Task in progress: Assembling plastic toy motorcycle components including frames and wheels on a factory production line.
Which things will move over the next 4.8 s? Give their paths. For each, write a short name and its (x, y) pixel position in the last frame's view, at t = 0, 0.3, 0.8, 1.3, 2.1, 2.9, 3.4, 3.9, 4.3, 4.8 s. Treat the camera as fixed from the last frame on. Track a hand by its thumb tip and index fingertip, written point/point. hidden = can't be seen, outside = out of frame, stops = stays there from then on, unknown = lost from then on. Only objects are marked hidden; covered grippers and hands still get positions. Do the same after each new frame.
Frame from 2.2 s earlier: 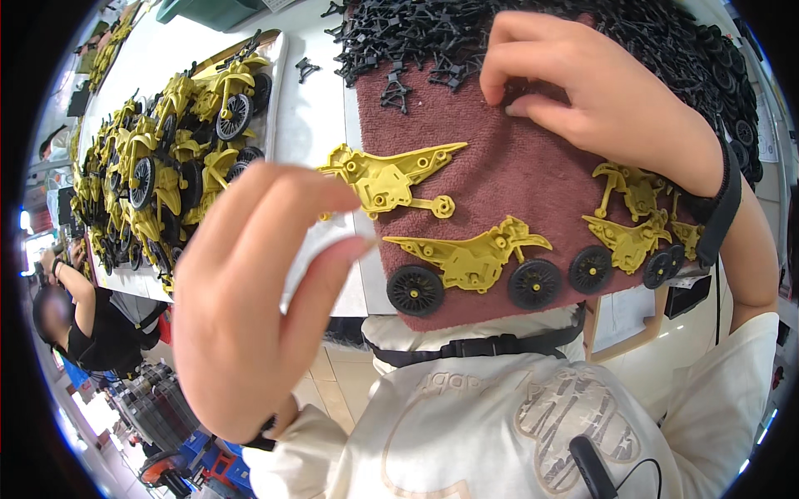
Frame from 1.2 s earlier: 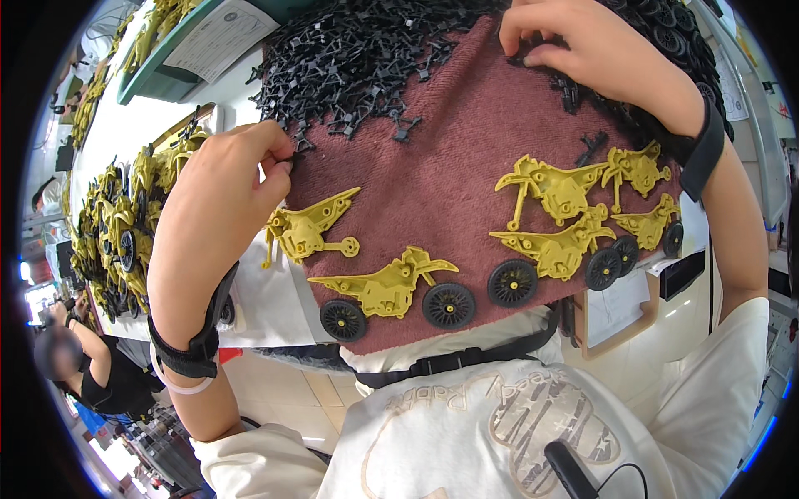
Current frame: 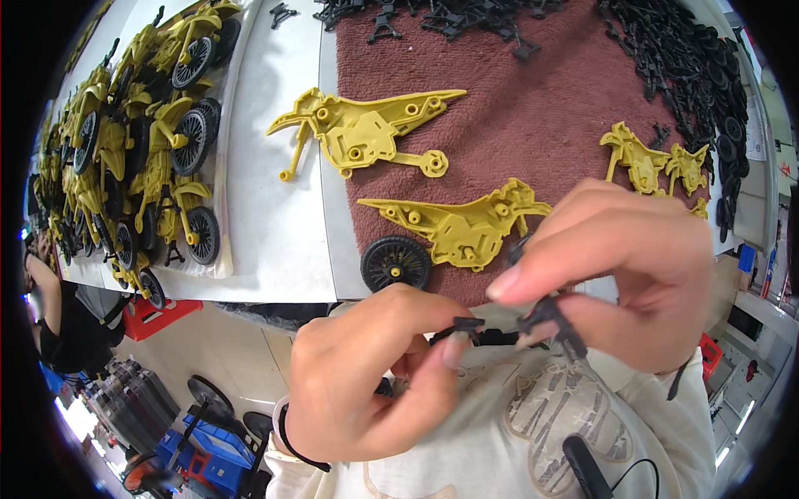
yellow motorcycle half with two black wheels: (466, 232) (466, 232) (466, 232) (466, 232) (455, 231) (451, 232) (456, 235) (455, 232) (450, 246) (450, 246)
yellow motorcycle shell half: (358, 135) (358, 135) (358, 135) (358, 135) (358, 135) (358, 135) (358, 135) (358, 135) (358, 135) (352, 83)
small black kickstand: (459, 328) (467, 337) (464, 287) (481, 272) (476, 267) (458, 273) (455, 273) (453, 273) (450, 303) (450, 303)
black toy handlebar: (549, 312) (521, 305) (612, 229) (626, 158) (483, 164) (491, 181) (496, 184) (501, 185) (501, 192) (501, 192)
left hand: (452, 338)/(457, 319) (479, 339)/(474, 313) (460, 304)/(444, 319) (466, 283)/(458, 310) (453, 293)/(458, 306) (441, 296)/(432, 317) (440, 293)/(433, 305) (447, 287)/(427, 305) (364, 316)/(325, 275) (400, 286)/(382, 223)
right hand: (564, 301)/(510, 278) (494, 316)/(485, 289) (562, 276)/(576, 231) (615, 185)/(606, 143) (404, 238)/(429, 210) (519, 226)/(533, 202) (499, 179)/(522, 160) (556, 207)/(574, 182) (465, 95)/(474, 56) (362, 72)/(357, 31)

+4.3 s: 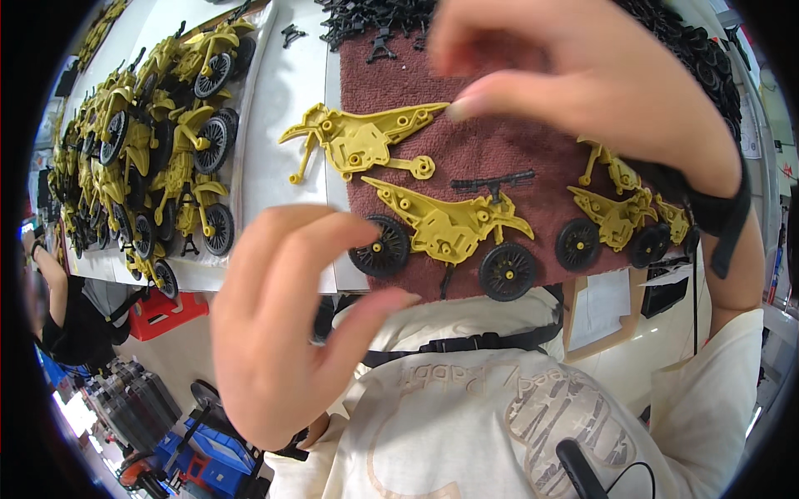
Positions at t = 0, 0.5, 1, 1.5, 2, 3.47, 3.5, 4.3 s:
yellow motorcycle half with two black wheels: (447, 228) (447, 228) (457, 229) (467, 229) (463, 227) (464, 279) (469, 283) (555, 245)
yellow motorcycle shell half: (357, 142) (368, 85) (482, 231) (468, 219) (465, 218) (457, 298) (462, 303) (562, 274)
small black kickstand: (446, 279) (446, 279) (453, 273) (461, 268) (462, 269) hidden hidden (447, 303)
black toy handlebar: (492, 182) (492, 182) (497, 173) (501, 165) (502, 167) (557, 273) (564, 281) hidden
left hand: (368, 289)/(337, 247) (403, 269)/(389, 208) (421, 273)/(427, 160) (412, 252)/(436, 181) (420, 260)/(424, 186) (468, 353)/(414, 252) (470, 356)/(415, 259) (495, 314)/(462, 234)
right hand: (460, 99)/(469, 67) (377, 79)/(374, 46) (576, 241)/(521, 227) (529, 242)/(516, 195) (529, 242)/(517, 197) (504, 375)/(531, 246) (506, 382)/(537, 254) (520, 325)/(533, 227)

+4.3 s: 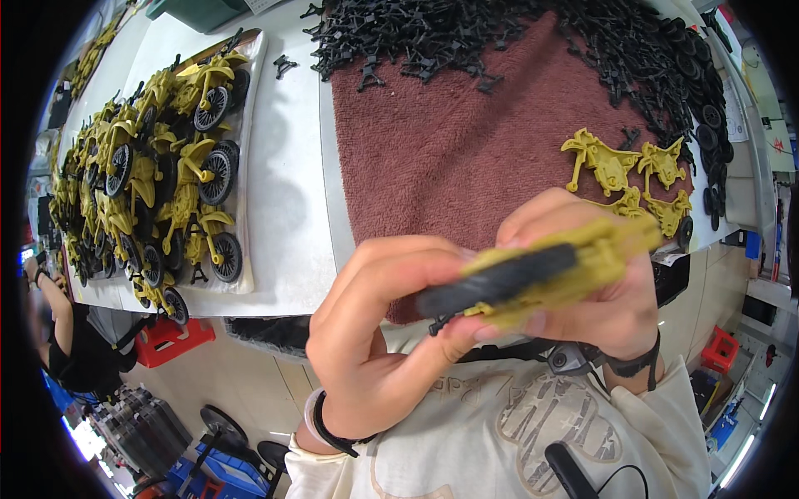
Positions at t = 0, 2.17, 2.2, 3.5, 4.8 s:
yellow motorcycle half with two black wheels: (537, 259) (121, 151) (128, 140) hidden hidden
second yellow motorcycle shell half: (608, 166) (608, 166) (608, 166) (608, 166) (597, 150)
left hand: (487, 329)/(448, 258) (125, 134)/(108, 118) (130, 133)/(112, 115) (566, 171)/(569, 124) (457, 123)/(463, 99)
right hand: (512, 338)/(512, 247) (463, 362)/(447, 349) (463, 361)/(449, 348) (661, 253)/(671, 194) (673, 68)/(672, 50)

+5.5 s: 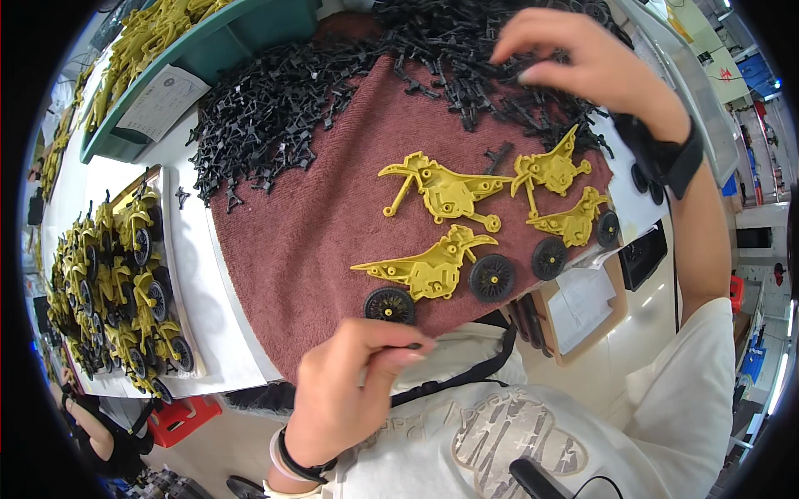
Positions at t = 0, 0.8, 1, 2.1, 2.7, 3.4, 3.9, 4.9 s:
second yellow motorcycle half with two black wheels: (432, 272) (376, 279) (368, 287) (366, 289) (344, 308) (344, 311) stops
second small black kickstand: (409, 347) hidden hidden (384, 357) (355, 340) (363, 336) hidden hidden
second black toy handlebar: hidden hidden hidden (437, 283) (437, 316) (387, 267) (346, 268) (355, 268)
left hand: (409, 346)/(403, 335) (377, 320)/(374, 299) (371, 331)/(370, 314) (379, 363)/(373, 356) (354, 349)/(338, 364) (364, 350)/(350, 366) (361, 347)/(349, 364) (347, 368)/(327, 335)
right hand: (532, 84)/(514, 59) (488, 77)/(470, 59) (493, 73)/(476, 63) (445, 316)/(428, 293) (440, 340)/(421, 323) (404, 271)/(380, 259) (342, 289)/(366, 268) (462, 210)/(390, 157)

